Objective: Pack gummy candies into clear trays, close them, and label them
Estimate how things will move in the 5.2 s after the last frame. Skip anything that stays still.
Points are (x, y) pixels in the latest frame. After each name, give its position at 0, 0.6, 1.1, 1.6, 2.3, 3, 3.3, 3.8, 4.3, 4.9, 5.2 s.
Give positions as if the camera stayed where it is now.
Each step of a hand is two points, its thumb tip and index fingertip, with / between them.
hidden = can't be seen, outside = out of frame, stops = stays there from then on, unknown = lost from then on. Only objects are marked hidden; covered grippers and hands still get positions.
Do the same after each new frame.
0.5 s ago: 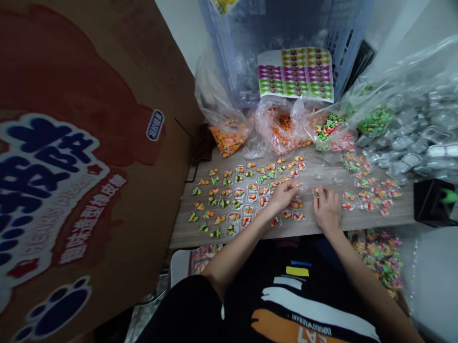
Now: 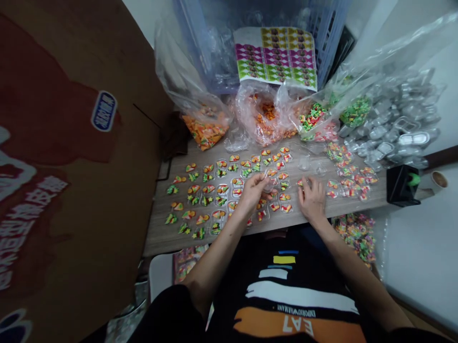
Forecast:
clear tray of orange and red gummies: (286, 203) (286, 203) (286, 203) (286, 203) (285, 205) (295, 207) (294, 208) (294, 207) (291, 208) (285, 203) (298, 202)
clear plastic lid: hidden hidden hidden hidden (297, 206) (296, 206) (294, 206) (294, 206) (290, 207) (285, 203) (298, 201)
left hand: (273, 177)/(269, 182) (273, 181)/(270, 186) (269, 181)/(265, 187) (280, 188)/(275, 193) (281, 217)/(285, 200) (288, 215)/(291, 199) (288, 217)/(292, 199) (290, 225)/(294, 207) (282, 217)/(291, 205) (272, 205)/(280, 196) (268, 203)/(276, 195)
right hand: (300, 188)/(302, 178) (291, 200)/(297, 182) (295, 199)/(292, 184) (327, 189)/(327, 177) (302, 203)/(305, 202) (299, 204)/(300, 206) (299, 204)/(300, 206) (300, 206)/(297, 208) (292, 215)/(288, 199) (282, 222)/(280, 202) (299, 208)/(294, 195)

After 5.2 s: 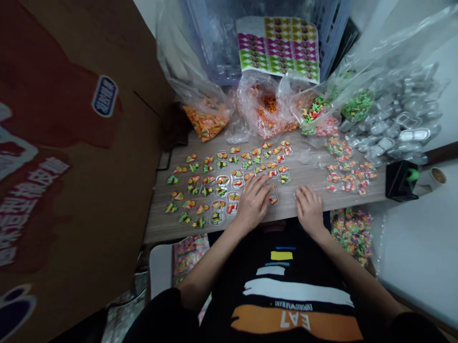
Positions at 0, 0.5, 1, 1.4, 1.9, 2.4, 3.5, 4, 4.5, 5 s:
clear tray of orange and red gummies: (297, 194) (320, 185) stops
clear tray of orange and green gummies: (284, 174) (284, 174) (284, 174) (286, 175) (291, 182) (289, 180) (286, 179) (292, 180) stops
clear plastic lid: (297, 193) (320, 186) stops
clear plastic lid: hidden hidden hidden (325, 161) (294, 173) (290, 175) (286, 177) (293, 177) stops
left hand: (268, 194)/(276, 187) (272, 197)/(277, 189) (279, 205)/(279, 190) (287, 194)/(289, 185) (283, 191)/(289, 179) (283, 192)/(285, 181) (280, 190)/(284, 182) (289, 194)/(289, 181) (288, 193)/(292, 181) (290, 191)/(292, 178)
right hand: (298, 201)/(294, 189) (315, 163)/(317, 159) (319, 165)/(316, 155) (318, 159)/(320, 151) (291, 176)/(295, 168) (295, 172)/(293, 168) (293, 170)/(288, 168) (300, 174)/(295, 169) (300, 175)/(294, 170) (297, 180)/(294, 173)

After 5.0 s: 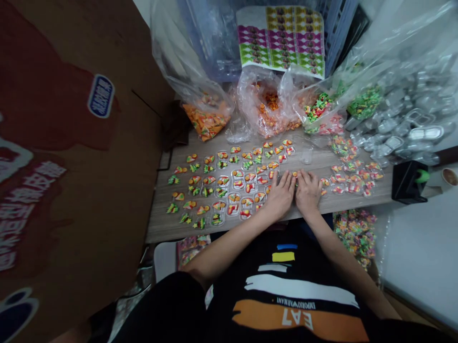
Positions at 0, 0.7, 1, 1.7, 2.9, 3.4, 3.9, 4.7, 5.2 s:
clear tray of orange and red gummies: (289, 147) (289, 147) (289, 147) (289, 147) (297, 186) (296, 187) (298, 182) (296, 180) (291, 179)
clear plastic lid: hidden hidden hidden hidden (301, 184) (297, 176) (300, 180) (296, 180) (291, 178)
left hand: (291, 193)/(294, 180) (286, 192)/(287, 176) (273, 183)/(275, 171) (282, 180)/(284, 171) (292, 190)/(292, 167) (287, 192)/(292, 172) (294, 195)/(296, 175) (293, 188)/(296, 174) (286, 184)/(291, 174)
right hand: (299, 181)/(296, 174) (290, 188)/(291, 175) (291, 192)/(284, 183) (299, 165)/(299, 163) (303, 185)/(308, 182) (296, 180)/(301, 176) (303, 181)/(300, 178) (300, 181)/(295, 177) (291, 183)/(293, 174)

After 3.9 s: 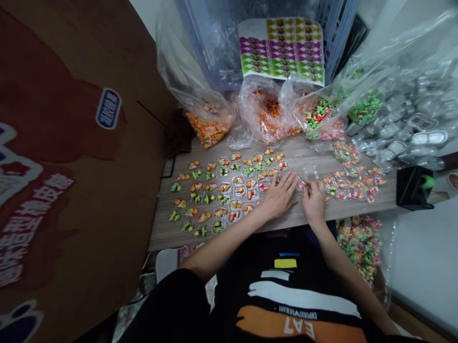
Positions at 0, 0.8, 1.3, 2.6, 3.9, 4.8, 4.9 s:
clear tray of orange and red gummies: (281, 160) (281, 160) (281, 160) (290, 168) (297, 176) (293, 178) (293, 178)
clear plastic lid: (302, 185) (298, 184) (293, 183) hidden hidden hidden hidden
left hand: (296, 200)/(299, 179) (296, 193)/(299, 179) (288, 189)/(293, 179) (293, 176)/(291, 160) (292, 171)/(292, 170) (293, 184)/(294, 168) (293, 184)/(294, 170)
right hand: (305, 186)/(302, 183) (302, 186)/(298, 182) (293, 188)/(296, 179) (310, 178)/(305, 170) (301, 177)/(303, 174) (295, 168)/(299, 170) (296, 169)/(298, 171)

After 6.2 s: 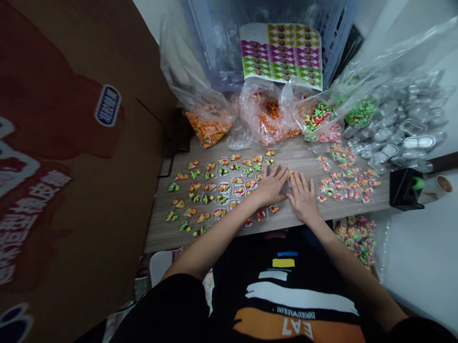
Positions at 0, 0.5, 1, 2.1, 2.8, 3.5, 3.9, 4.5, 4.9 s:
clear tray of orange and red gummies: (290, 176) (300, 176) (302, 176) hidden hidden hidden hidden hidden hidden
clear tray of orange and red gummies: hidden hidden (279, 180) (288, 178) (291, 178) (290, 178) (291, 177) (311, 175) (311, 175)
clear plastic lid: (290, 175) (300, 176) (302, 176) hidden hidden hidden hidden hidden hidden
clear plastic lid: hidden hidden (304, 155) (289, 173) (291, 176) (290, 177) (291, 176) (311, 175) (311, 175)
left hand: (287, 196)/(291, 173) (276, 193)/(282, 177) (275, 185)/(280, 177) (284, 181)/(283, 175) (286, 183)/(289, 177) (289, 183)/(292, 174) (290, 181)/(293, 174) (294, 186)/(301, 168) (292, 177)/(293, 169)
right hand: (287, 193)/(290, 175) (305, 165)/(301, 161) (300, 159)/(300, 160) (292, 171)/(293, 168) (297, 176)/(296, 171) (291, 184)/(290, 173) (293, 185)/(290, 175) (317, 173)/(313, 166) (311, 149)/(316, 142)

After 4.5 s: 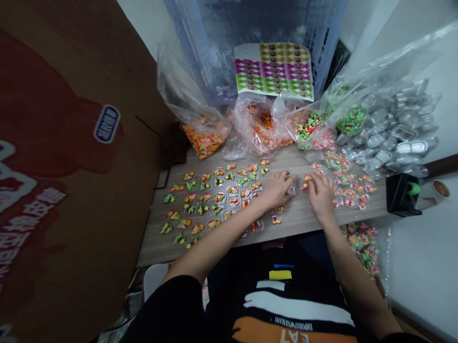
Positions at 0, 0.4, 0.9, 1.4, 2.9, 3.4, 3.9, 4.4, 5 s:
clear tray of orange and red gummies: (291, 189) (288, 188) (306, 186) (308, 183) stops
clear tray of orange and red gummies: (278, 215) (278, 215) (278, 215) (278, 215) (286, 202) (282, 202) (280, 201) (287, 203) hidden
clear plastic lid: hidden hidden hidden (319, 164) (287, 200) (284, 201) (280, 200) hidden hidden
left hand: (289, 194)/(296, 176) (287, 185)/(288, 177) (305, 183)/(305, 180) (288, 184)/(289, 179) (279, 213)/(283, 196) (280, 212)/(284, 197) (277, 210)/(284, 198) (271, 200)/(278, 193) (263, 224)/(270, 205)
right hand: (312, 181)/(308, 174) (306, 157)/(310, 149) (293, 158)/(291, 154) (316, 164)/(313, 164) (287, 213)/(281, 204) (286, 216)/(279, 208) (280, 208)/(279, 195) (288, 210)/(282, 196) (311, 161)/(311, 153)

